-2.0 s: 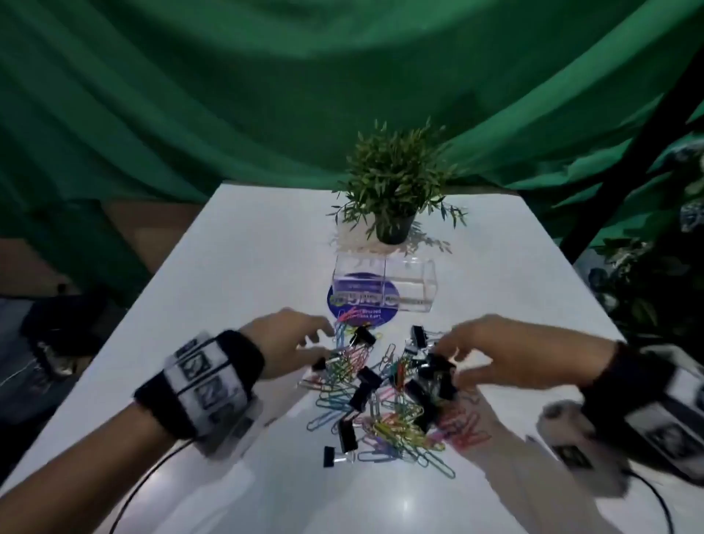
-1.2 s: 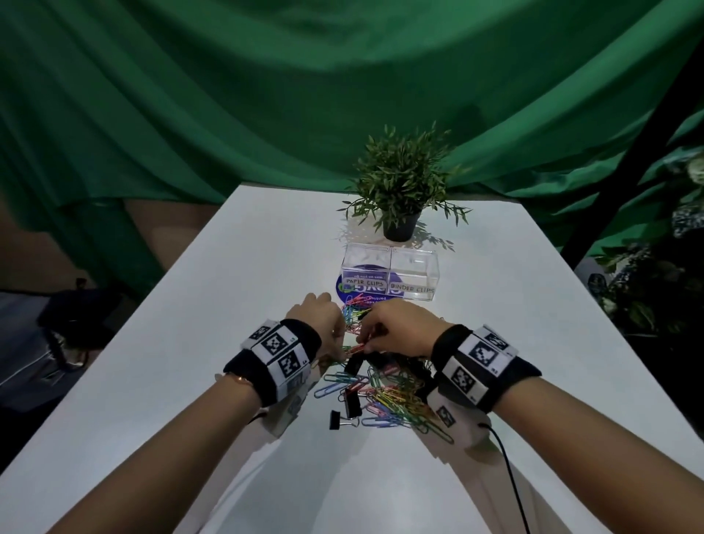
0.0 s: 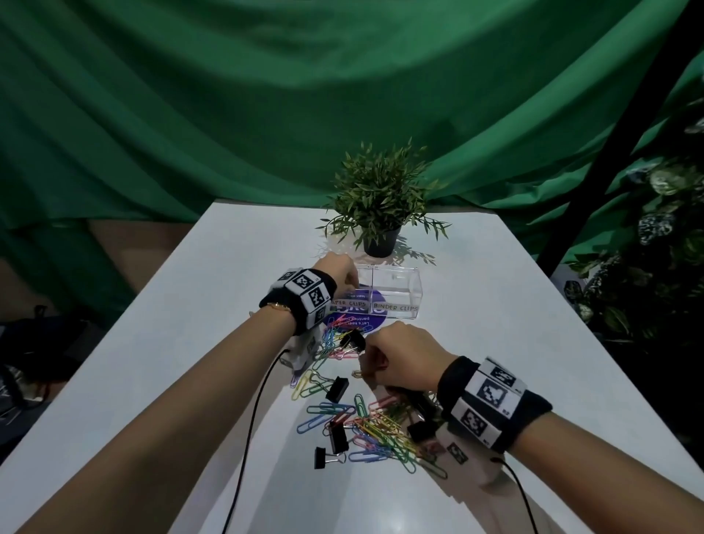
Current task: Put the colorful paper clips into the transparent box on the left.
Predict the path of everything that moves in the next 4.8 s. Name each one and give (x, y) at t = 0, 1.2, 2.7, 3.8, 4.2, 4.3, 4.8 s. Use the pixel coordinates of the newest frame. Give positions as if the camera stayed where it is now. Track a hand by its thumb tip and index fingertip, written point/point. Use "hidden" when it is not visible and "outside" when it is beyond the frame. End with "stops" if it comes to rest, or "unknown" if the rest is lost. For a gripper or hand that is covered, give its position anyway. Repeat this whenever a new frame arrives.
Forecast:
black binder clip: (284, 365) (284, 365) (284, 365) (284, 365) (284, 365) (284, 365) (274, 375)
small bunch of colorful paper clips: hidden (339, 331) (362, 328) (381, 270) (343, 294) hidden hidden
left hand: (354, 285)/(356, 285) (301, 378)/(311, 374) (320, 334)/(320, 332) (348, 271)/(344, 264) (263, 287)/(254, 294) (237, 303)/(229, 319) (267, 373)/(257, 384)
right hand: (374, 371)/(368, 363) (351, 281)/(351, 271) (368, 331)/(368, 327) (391, 265)/(388, 265) (354, 268)/(348, 265) (347, 266)/(341, 264) (388, 347)/(384, 361)

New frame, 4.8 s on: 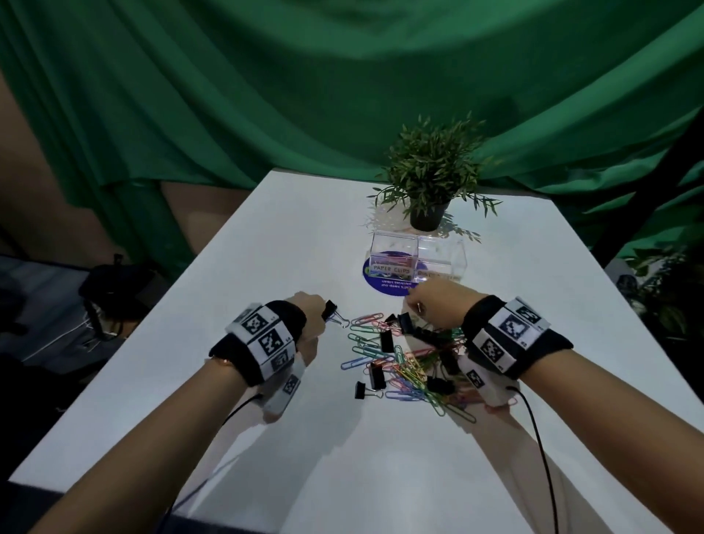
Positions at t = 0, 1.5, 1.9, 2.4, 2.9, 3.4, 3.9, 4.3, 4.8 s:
black binder clip: (329, 310) (324, 280) stops
bunch of orange and yellow paper clips: hidden hidden (419, 349) (455, 325) (461, 302) (463, 233) (417, 205) (394, 245) hidden
bunch of green paper clips: hidden hidden (408, 382) (416, 382) (406, 354) (400, 243) hidden hidden hidden
left hand: (317, 317)/(308, 325) (383, 372)/(379, 337) (384, 360)/(379, 331) (422, 397)/(416, 348) (405, 360)/(402, 349) (389, 251)/(387, 251) (375, 233)/(382, 230) (342, 240)/(351, 241) (393, 312)/(380, 291)
right hand: (429, 307)/(424, 320) (416, 386)/(414, 351) (421, 351)/(421, 342) (450, 321)/(449, 314) (453, 300)/(450, 303) (460, 223)/(457, 222) (420, 191)/(416, 184) (391, 234)/(392, 232) (422, 289)/(414, 283)

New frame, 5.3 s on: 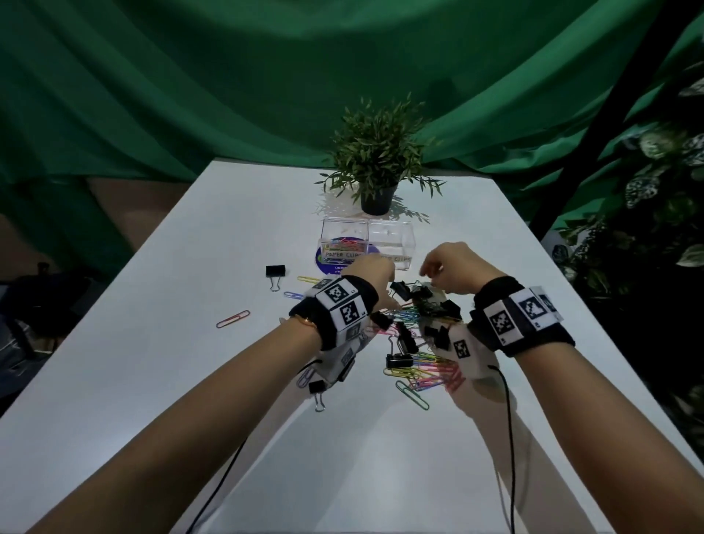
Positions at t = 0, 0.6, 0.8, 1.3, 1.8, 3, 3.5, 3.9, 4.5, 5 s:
bunch of pink, blue and yellow paper clips: (429, 374) (429, 374) (429, 374) (429, 374) (428, 367) (375, 189) (346, 233) hidden hidden hidden
bunch of blue and red paper clips: hidden hidden hidden hidden hidden (342, 336) (342, 336) (345, 333) (358, 323) (386, 254)
left hand: (400, 301)/(390, 278) (405, 321)/(393, 313) (394, 312)/(383, 312) (388, 302)/(388, 300) (380, 313)/(383, 311) (322, 218)/(329, 221) (326, 329)/(318, 305) (336, 341)/(319, 306) (326, 322)/(314, 309) (327, 274)/(325, 268)
right hand: (438, 279)/(423, 276) (437, 308)/(438, 304) (461, 286)/(461, 286) (444, 325)/(444, 314) (444, 354)/(431, 350) (379, 199)/(379, 198) (348, 230)/(352, 223) (353, 349)/(339, 324) (372, 320)/(364, 319) (395, 263)/(393, 259)

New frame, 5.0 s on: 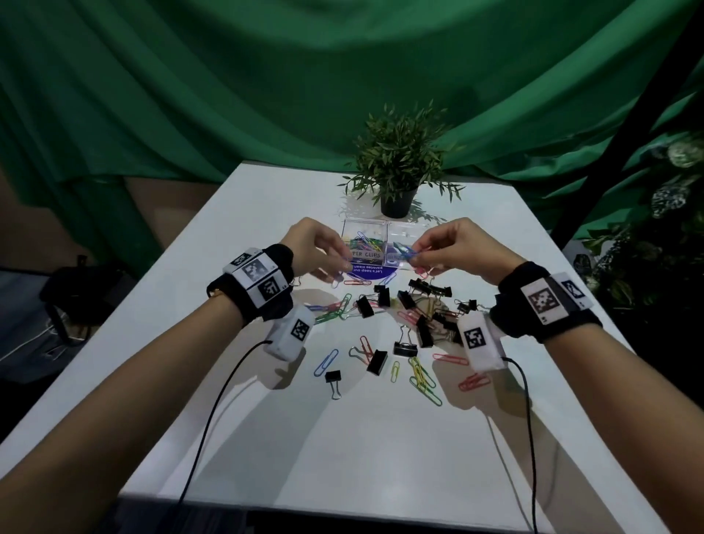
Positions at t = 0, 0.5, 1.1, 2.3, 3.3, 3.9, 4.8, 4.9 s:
bunch of blue and red paper clips: (405, 253) (385, 216) hidden hidden hidden hidden hidden hidden
few green and pink paper clips: (332, 310) (332, 310) (332, 310) (353, 308) (337, 308) (354, 294) (370, 213) (375, 220)
left hand: (348, 270)/(346, 264) (341, 225)/(350, 225) (334, 320)/(323, 308) (344, 307)/(361, 286) (339, 319)/(326, 311) (314, 311)/(314, 297) (349, 220)/(356, 218) (357, 226)/(362, 223)
right hand: (414, 261)/(412, 258) (388, 220)/(389, 216) (358, 300)/(355, 295) (403, 299)/(390, 306) (347, 313)/(345, 301) (365, 294)/(359, 290) (378, 221)/(378, 221) (389, 224)/(386, 223)

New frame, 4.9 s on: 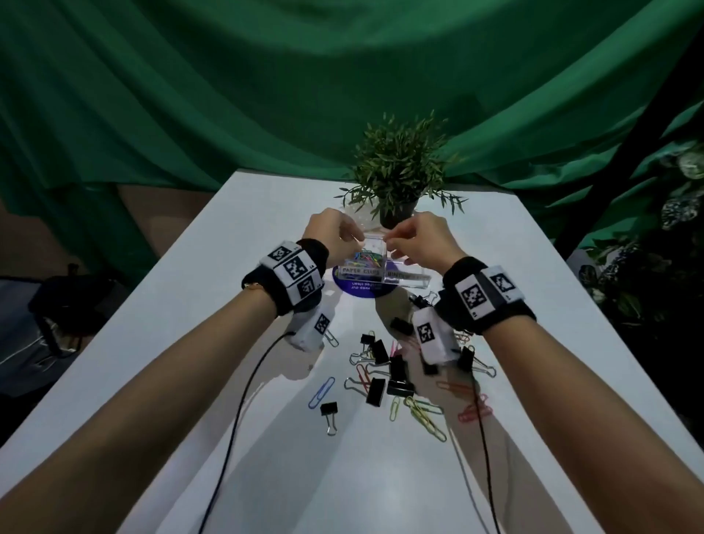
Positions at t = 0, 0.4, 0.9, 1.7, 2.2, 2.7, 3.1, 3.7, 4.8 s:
large black binder clip: (375, 391) (375, 391) (375, 391) (375, 391) (375, 391) (375, 391) (375, 391) (375, 391) (361, 318)
left hand: (355, 243)/(360, 239) (377, 368)/(391, 340) (358, 338)/(364, 316) (401, 330)/(412, 325) (412, 345)/(421, 338) (406, 342)/(434, 331) (415, 342)/(433, 334) (399, 343)/(405, 338) (368, 328)/(357, 305)
right hand: (389, 241)/(386, 240) (404, 377)/(393, 359) (383, 381)/(392, 364) (442, 365)/(461, 349) (435, 355)/(432, 339) (480, 381)/(475, 374) (478, 343)/(456, 343) (479, 418)/(480, 377) (473, 347)/(477, 337)

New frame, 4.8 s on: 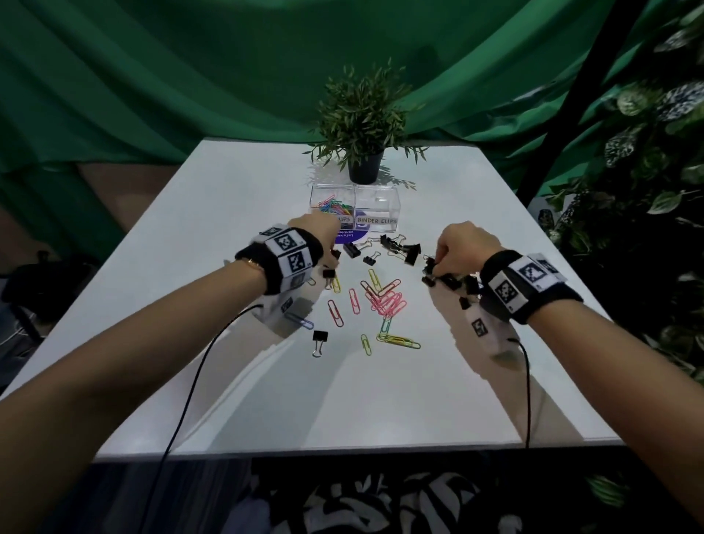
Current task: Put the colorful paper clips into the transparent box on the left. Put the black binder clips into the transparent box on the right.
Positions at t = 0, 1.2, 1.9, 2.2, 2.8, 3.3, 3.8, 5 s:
bunch of pink and yellow paper clips: (387, 302) (379, 303) (376, 273) (372, 194) (338, 179) (329, 202) hidden hidden
few pink paper clips: (354, 299) (357, 314) (346, 288) (328, 191) (314, 180) hidden hidden hidden
left hand: (341, 264)/(329, 246) (368, 322)/(356, 309) (349, 292)/(343, 286) (333, 194)/(330, 195) (308, 173)/(313, 179) (241, 226)/(227, 240) (329, 300)/(313, 310) (345, 275)/(347, 272)
right hand: (435, 273)/(439, 265) (381, 312)/(380, 302) (381, 284)/(386, 277) (368, 204)/(373, 197) (334, 184)/(338, 180) (334, 191)/(328, 189) (359, 231)/(346, 238) (369, 288)/(351, 294)

